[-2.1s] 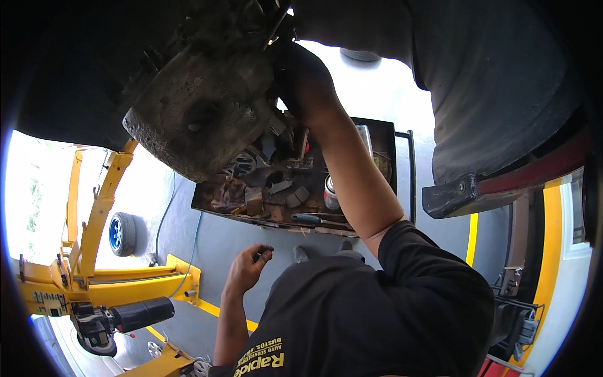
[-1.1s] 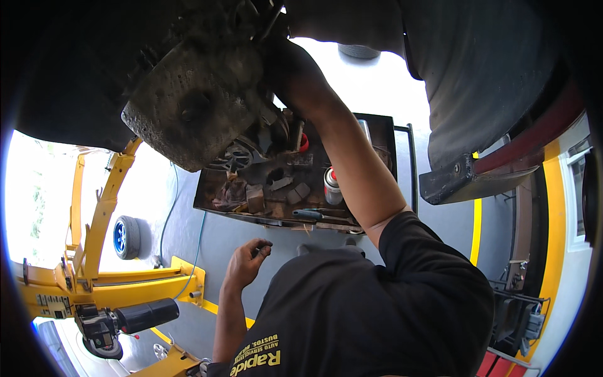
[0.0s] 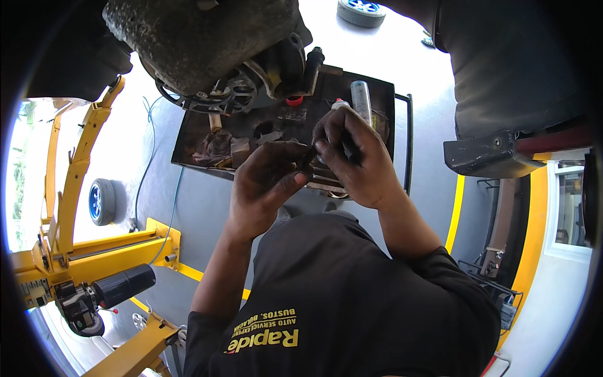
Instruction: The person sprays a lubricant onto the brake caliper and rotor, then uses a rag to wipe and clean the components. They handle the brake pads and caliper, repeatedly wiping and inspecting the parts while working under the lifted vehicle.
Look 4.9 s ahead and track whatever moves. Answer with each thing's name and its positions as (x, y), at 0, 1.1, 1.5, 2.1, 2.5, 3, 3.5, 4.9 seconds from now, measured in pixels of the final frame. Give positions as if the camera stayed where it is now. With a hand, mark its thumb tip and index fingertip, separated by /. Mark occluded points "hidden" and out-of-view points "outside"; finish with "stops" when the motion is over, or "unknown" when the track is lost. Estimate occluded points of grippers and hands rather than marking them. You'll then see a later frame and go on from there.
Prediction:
small black rubber boot: (307, 157) (248, 164) (243, 155) (258, 154) (241, 150) (249, 140) (226, 124) (239, 145)
left hand: (306, 176)/(299, 146) (240, 162)/(248, 167) (241, 157)/(243, 156) (250, 154)/(254, 152) (255, 156)/(249, 152) (258, 145)/(258, 139) (224, 126)/(229, 121) (249, 143)/(249, 135)
right hand: (321, 147)/(334, 141) (257, 165)/(259, 157) (250, 161)/(259, 154) (266, 156)/(272, 154) (282, 178)/(293, 171) (292, 167)/(301, 165) (367, 165)/(372, 160) (348, 157)/(339, 140)

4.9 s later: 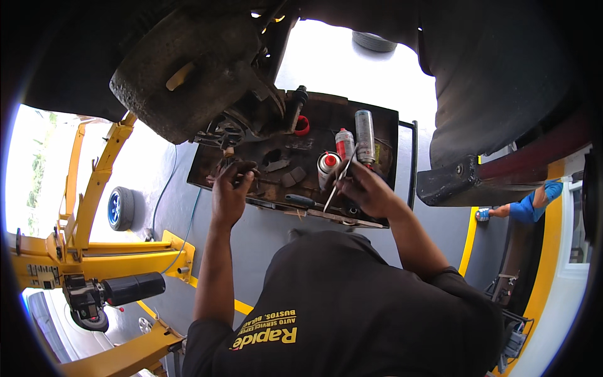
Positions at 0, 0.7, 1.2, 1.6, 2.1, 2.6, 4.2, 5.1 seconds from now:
grimy metal brake caliper: (187, 74) (187, 74) (190, 78) (198, 75) (201, 70) (201, 73) (193, 74) (180, 78)
slim silver wrench: (339, 182) (272, 35) hidden hidden hidden hidden hidden (353, 198)
small black rubber boot: (241, 173) hidden hidden hidden hidden hidden hidden (276, 204)
left hand: (250, 171)/(251, 164) (240, 121)/(222, 107) (243, 125)/(227, 110) (253, 124)/(238, 108) (257, 117)/(240, 113) (255, 119)/(239, 107) (244, 133)/(233, 127) (292, 201)/(290, 201)
right hand: (338, 187)/(331, 170) (295, 26)/(284, 18) (253, 28)/(247, 24) (278, 12)/(274, 6) outside (272, 5)/outside (308, 27)/(305, 25) (362, 191)/(365, 189)

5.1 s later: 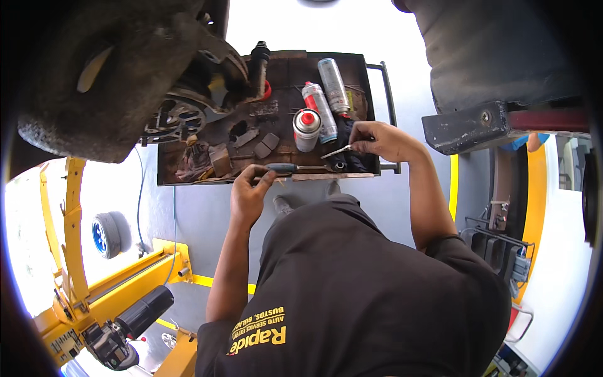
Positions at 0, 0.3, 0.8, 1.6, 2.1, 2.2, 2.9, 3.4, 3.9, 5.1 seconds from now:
red and white brake cleaner spray can: (306, 130) (306, 130) (306, 130) (300, 32) (275, 27) (272, 26) (275, 29) (272, 28) (298, 28) (298, 122)
small black rubber boot: (258, 177) (294, 167) (293, 181) (260, 199) (255, 200) (255, 202) (265, 209) (267, 224) (267, 219) (258, 176)
left hand: (275, 169)/(272, 170) (303, 167)/(299, 170) (302, 181)/(299, 176) (269, 196)/(266, 190) (265, 198)/(261, 192) (266, 200)/(261, 195) (275, 207)/(269, 202) (276, 220)/(271, 215) (275, 218)/(272, 212) (268, 175)/(268, 173)
right hand: (348, 141)/(350, 139) (353, 149)/(353, 145) (344, 143)/(344, 128) (310, 2)/outside (248, 5)/outside (245, 4)/outside (233, 10)/outside (227, 12)/outside outside (352, 59)/(342, 72)

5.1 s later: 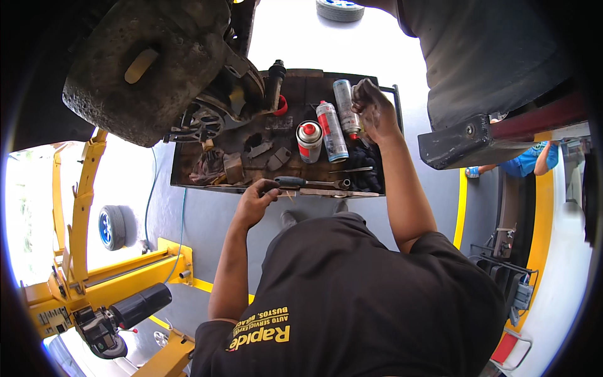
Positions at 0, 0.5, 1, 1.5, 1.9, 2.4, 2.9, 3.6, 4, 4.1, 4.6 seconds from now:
grimy metal brake caliper: (146, 68) (146, 68) (146, 68) (146, 68) (146, 68) (146, 68) (146, 68) (146, 68) (146, 68) (170, 51) (157, 79)
small black rubber boot: (268, 189) (270, 189) (264, 193) (261, 205) (232, 246) (233, 240) (231, 241) hidden hidden hidden hidden
left hand: (277, 190)/(277, 188) (278, 189)/(278, 187) (273, 193)/(273, 190) (269, 206)/(268, 202) (239, 245)/(237, 241) (239, 240)/(237, 237) (238, 239)/(236, 236) (185, 175)/(186, 162) (100, 29)/(101, 10) (119, 4)/outside (75, 49)/(87, 31)
right hand: (363, 84)/(353, 96) (368, 107)/(354, 107) (352, 112)/(348, 122) (304, 108)/(301, 98) (280, 115)/(279, 105) (278, 111)/(281, 107) (275, 112)/(278, 107) outside unknown

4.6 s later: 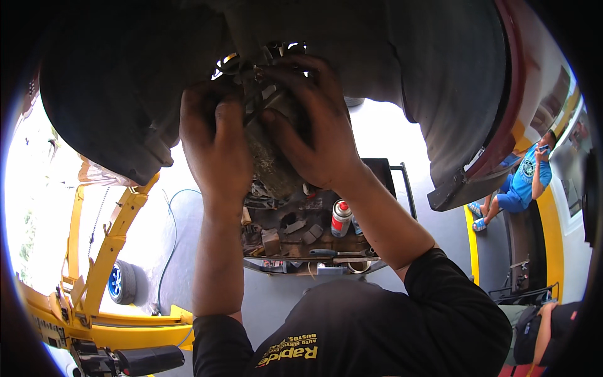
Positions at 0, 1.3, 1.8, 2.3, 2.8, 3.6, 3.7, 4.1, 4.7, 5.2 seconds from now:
grimy metal brake caliper: (271, 151) (340, 138) (349, 140) (348, 138) (329, 143) (373, 138) (376, 139) (372, 137) stops
left hand: (221, 99)/(226, 89) (232, 111)/(254, 92) (223, 120)/(236, 104) (229, 161)/(239, 146) (239, 151)/(240, 130) (258, 155)/(255, 148) (261, 156)/(256, 151) (264, 158)/(264, 156) stops
right hand: (272, 116)/(269, 71) (283, 70)/(286, 68) (298, 59)/(297, 59) (229, 57)/(246, 78) (333, 47)/(280, 88) (261, 79)/(240, 114) (234, 90)/(252, 108) (283, 95)/(289, 64) (267, 88)/(276, 79) (281, 94)/(268, 85)

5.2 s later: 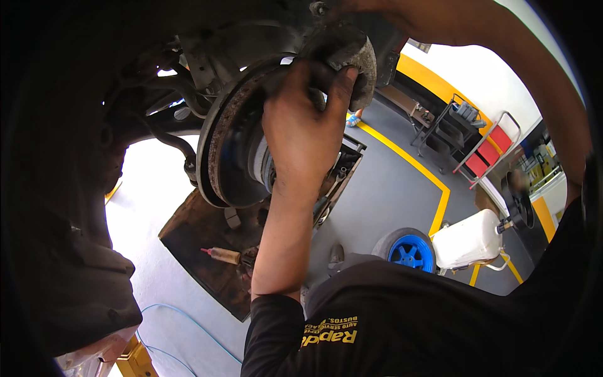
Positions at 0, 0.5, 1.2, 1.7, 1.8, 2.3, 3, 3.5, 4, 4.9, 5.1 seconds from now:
grimy metal brake caliper: (341, 58) (343, 59) (342, 58) (343, 56) (345, 52) (324, 68) (306, 58) (300, 73) (310, 69) (318, 53) (321, 54)
left hand: (352, 74)/(327, 86) (349, 75)/(328, 84) (349, 76)/(331, 85) (351, 85)/(334, 92) (356, 98)/(337, 102) (346, 101)/(306, 88) (339, 62)/(326, 75) (326, 79)/(316, 85) (332, 76)/(331, 87) (348, 50)/(346, 50) (352, 48)/(346, 45)
right hand: (386, 14)/(341, 13) (375, 4)/(331, 3) (370, 36)/(332, 10) (360, 20)/(334, 5) (382, 16)/outside (332, 23)/(307, 9) (292, 39)/(274, 32) (278, 59)/(255, 34) (279, 56)/(255, 27) (280, 51)/(245, 36) (280, 52)/(242, 36)

